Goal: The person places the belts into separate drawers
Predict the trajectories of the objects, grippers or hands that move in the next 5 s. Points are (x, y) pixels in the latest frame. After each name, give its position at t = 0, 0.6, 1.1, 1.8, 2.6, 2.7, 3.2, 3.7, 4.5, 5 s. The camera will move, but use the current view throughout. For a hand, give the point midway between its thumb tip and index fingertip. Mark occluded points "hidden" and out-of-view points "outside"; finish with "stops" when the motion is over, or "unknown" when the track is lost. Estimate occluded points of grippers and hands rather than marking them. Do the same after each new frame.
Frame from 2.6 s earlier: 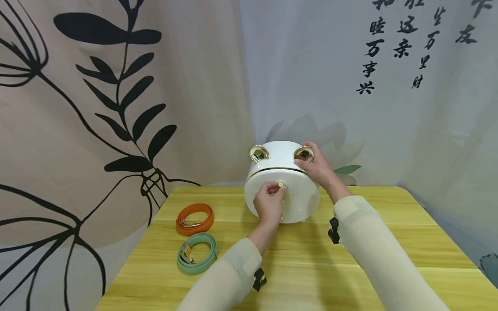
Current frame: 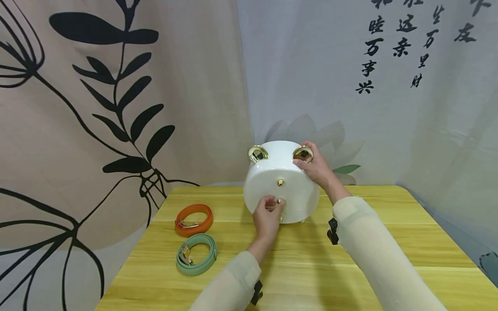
white rectangular drawer with gold knob: (282, 199) (282, 199) (283, 199) (282, 201) (282, 204) (282, 205) (282, 207) (281, 210) (281, 213) (281, 215)
left hand: (275, 200) (278, 201) (278, 200) (278, 204) (279, 211) (279, 212) (279, 216) (278, 221) (279, 226) (279, 228)

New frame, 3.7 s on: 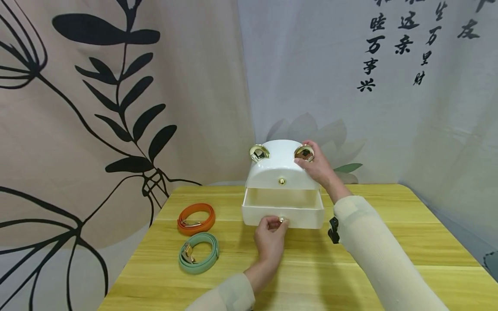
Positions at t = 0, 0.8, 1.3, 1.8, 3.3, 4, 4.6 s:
left hand: (280, 220) (280, 225) (280, 227) (280, 229) (275, 230) (242, 218) (214, 209)

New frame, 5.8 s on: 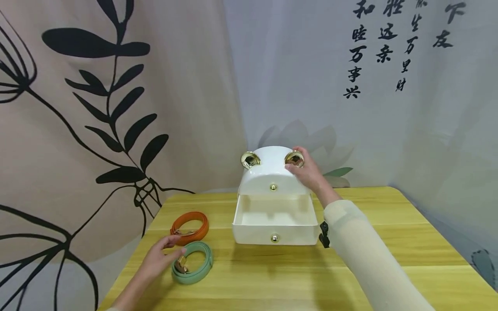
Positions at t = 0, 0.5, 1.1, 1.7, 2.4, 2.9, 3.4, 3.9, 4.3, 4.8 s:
coiled green belt: (192, 263) (192, 263) (192, 263) (192, 262) (192, 262) (193, 261) (192, 256) (195, 246) (196, 237) (193, 228)
left hand: (180, 241) (176, 253) (177, 262) (179, 268) (180, 272) (180, 273) (180, 266) (184, 257) (185, 248) (183, 237)

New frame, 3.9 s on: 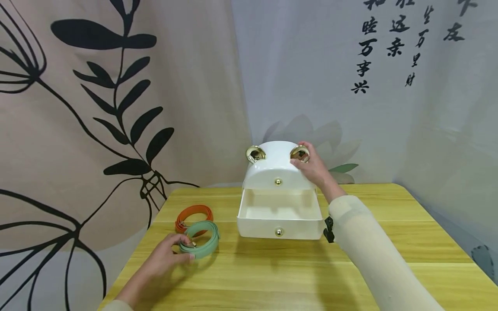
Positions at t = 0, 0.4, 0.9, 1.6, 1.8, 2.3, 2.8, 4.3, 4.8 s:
coiled green belt: (199, 239) (200, 230) (199, 221) (212, 200) (218, 196) (235, 199) (251, 199) (278, 209) (283, 210)
left hand: (188, 249) (189, 241) (187, 230) (200, 210) (205, 207) (220, 209) (235, 209) (262, 218) (267, 217)

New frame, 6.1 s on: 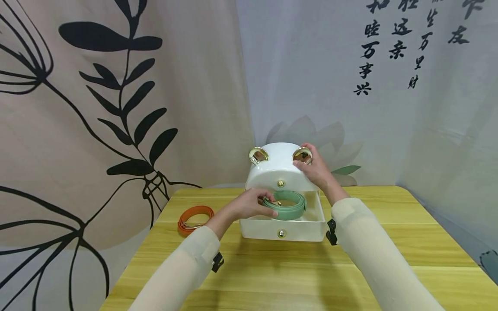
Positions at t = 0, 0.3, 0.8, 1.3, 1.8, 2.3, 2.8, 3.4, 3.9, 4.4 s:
left hand: (271, 210) (271, 210) (271, 212) (273, 208) (271, 204) (268, 196) (263, 198) (264, 211) (270, 226) (276, 235)

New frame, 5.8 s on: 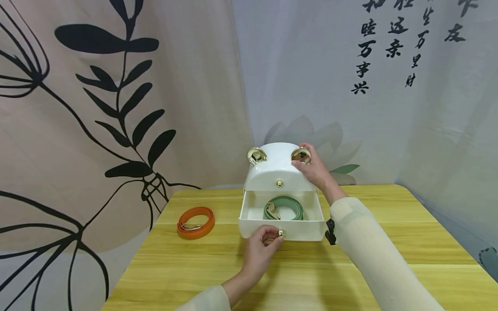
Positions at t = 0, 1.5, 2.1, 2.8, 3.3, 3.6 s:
white rectangular drawer with gold knob: (282, 220) (281, 208) (281, 204) (281, 201) stops
left hand: (277, 235) (276, 218) (277, 211) (276, 205) stops

